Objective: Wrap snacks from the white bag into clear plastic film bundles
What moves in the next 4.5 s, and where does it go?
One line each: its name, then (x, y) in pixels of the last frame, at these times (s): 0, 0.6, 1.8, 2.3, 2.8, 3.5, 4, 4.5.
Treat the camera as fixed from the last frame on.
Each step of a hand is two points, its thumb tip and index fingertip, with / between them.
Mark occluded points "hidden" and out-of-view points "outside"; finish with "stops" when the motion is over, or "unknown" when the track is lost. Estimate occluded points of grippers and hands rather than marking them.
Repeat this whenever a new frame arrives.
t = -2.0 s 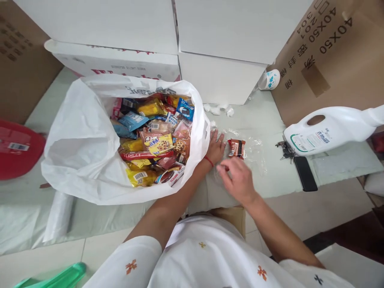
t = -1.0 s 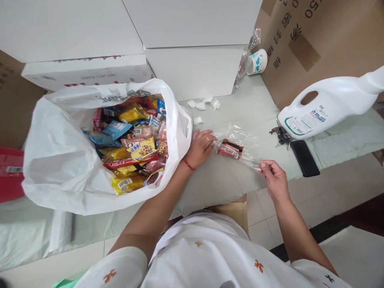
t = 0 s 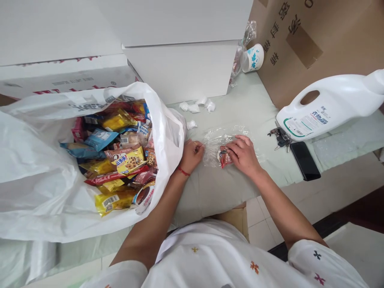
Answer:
small red snack packet: (228, 155) (231, 152) (224, 158) (223, 160) (221, 158) (219, 160) (224, 154) (223, 154)
clear plastic film sheet: (223, 147) (220, 145) (224, 155) (218, 161) (216, 158) (214, 160) (220, 155) (221, 154)
left hand: (203, 145)/(203, 150) (234, 161)/(242, 152) (216, 155)/(206, 155) (190, 155)/(188, 158) (196, 165)/(191, 172) (180, 175)/(181, 173) (222, 166)/(231, 156) (216, 168)/(227, 158)
right hand: (228, 149)/(223, 146) (238, 137)/(232, 133) (235, 157)/(229, 154) (232, 156)/(225, 155) (230, 155)/(224, 153) (229, 156)/(222, 155) (235, 161)/(226, 155) (244, 144)/(242, 133)

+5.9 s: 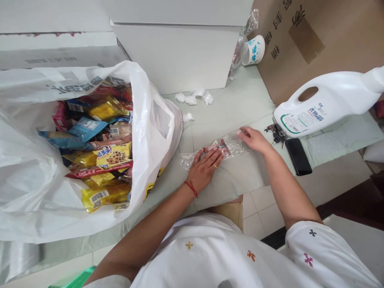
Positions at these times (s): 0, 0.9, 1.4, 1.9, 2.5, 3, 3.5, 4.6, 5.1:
small red snack packet: (220, 150) (212, 156) (213, 153) (215, 151) (212, 151) (213, 149) (212, 167) hidden hidden
clear plastic film sheet: (217, 150) (208, 156) (208, 153) (214, 148) (211, 149) (215, 151) (214, 168) hidden hidden
left hand: (213, 164)/(226, 155) (194, 159)/(189, 151) (203, 157)/(204, 162) (218, 164)/(222, 149) (217, 162)/(221, 147) (214, 147)/(216, 145) (214, 166)/(216, 158) unknown
right hand: (239, 135)/(241, 133) (210, 155)/(205, 149) (211, 156)/(206, 148) (223, 161)/(221, 139) (218, 167)/(211, 153) (233, 161)/(229, 151) (216, 176)/(218, 161) (210, 171)/(211, 168) (212, 172)/(214, 169)

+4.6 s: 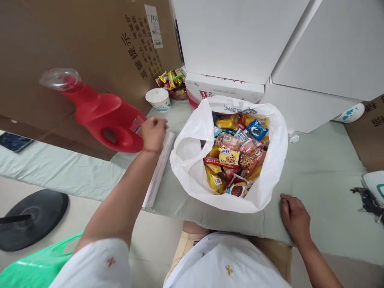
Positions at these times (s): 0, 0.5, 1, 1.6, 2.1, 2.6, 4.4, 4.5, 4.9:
pink scalloped plate: (177, 93) (175, 90) (173, 87) (168, 93) (162, 79) (314, 157) (300, 186) (302, 188) (308, 191)
pile of assorted wrapped snacks: (172, 79) (170, 80) (168, 80) (156, 83) (147, 59) (262, 128) (231, 145) stops
white paper bowl with blue print: (158, 99) (158, 99) (158, 99) (158, 99) (158, 99) (158, 99) (167, 111) (170, 103) (307, 120)
right hand: (285, 202)/(281, 198) (283, 203)/(282, 201) (283, 203)/(281, 200) (283, 203)/(281, 198) (284, 202)/(281, 196) (284, 202)/(281, 196) (298, 221)/(291, 213) (300, 222)/(293, 214) (307, 222)/(297, 214)

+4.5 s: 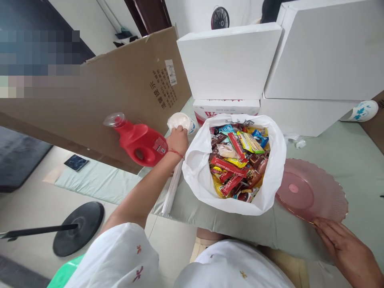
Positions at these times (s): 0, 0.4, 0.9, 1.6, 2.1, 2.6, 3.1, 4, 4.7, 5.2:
pink scalloped plate: (310, 192) (312, 193) (323, 199) (318, 196) (372, 187) (354, 129) (348, 116) (351, 125) stops
white paper bowl with blue print: (181, 124) (305, 129) (299, 121) (382, 193) (363, 180) (354, 123) (348, 110) (348, 118) stops
clear plastic film piece: hidden hidden hidden (297, 155) (297, 155) (297, 155) (297, 155) (298, 166) (278, 223) (292, 224)
left hand: (184, 133)/(187, 135) (279, 125)/(276, 126) (283, 124)/(282, 124) (340, 203)/(337, 209) (265, 222)/(273, 220) (250, 215)/(254, 211) (249, 216)/(253, 209) (240, 236)/(247, 240) (276, 221)/(270, 218) (288, 236)/(282, 228)
right hand: (316, 231)/(309, 223) (324, 231)/(312, 223) (333, 237)/(318, 227) (327, 229)/(313, 220) (364, 213)/(358, 207) (346, 137)/(344, 135) (336, 131)/(346, 122) (301, 167)/(299, 170) (292, 219)/(283, 215) (304, 220)/(302, 219)

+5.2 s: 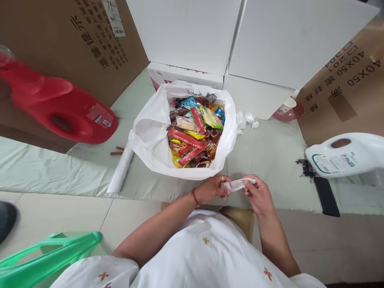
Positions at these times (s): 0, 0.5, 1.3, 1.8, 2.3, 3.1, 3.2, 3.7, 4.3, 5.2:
clear plastic film piece: (238, 185) (242, 178) (241, 188) (256, 183) (249, 187) (248, 182) (250, 182) (254, 186) (249, 186) (246, 183)
left hand: (233, 193)/(230, 189) (241, 183)/(237, 187) (243, 190)/(240, 193) (219, 202)/(217, 208) (251, 188)/(247, 183) (251, 175)/(246, 177) (253, 176)/(247, 177) (247, 174)/(240, 175) (243, 162)/(241, 170) (249, 166)/(243, 173)
right hand: (245, 179)/(245, 180) (246, 176)/(245, 177) (253, 175)/(252, 177) (282, 171)/(283, 172) (253, 163)/(260, 171) (253, 171)/(250, 173) (253, 173)/(249, 177) (262, 169)/(259, 175) (260, 174)/(256, 179) (254, 165)/(252, 173)

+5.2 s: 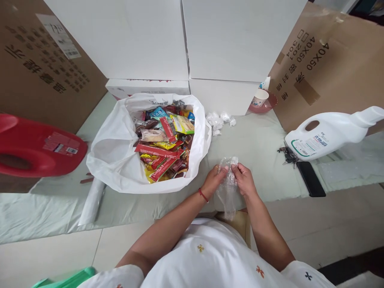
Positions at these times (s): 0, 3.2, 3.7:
clear plastic film piece: (229, 184) hidden (226, 165)
right hand: (233, 164)/(234, 172) (234, 141)/(235, 145) (231, 141)/(235, 145)

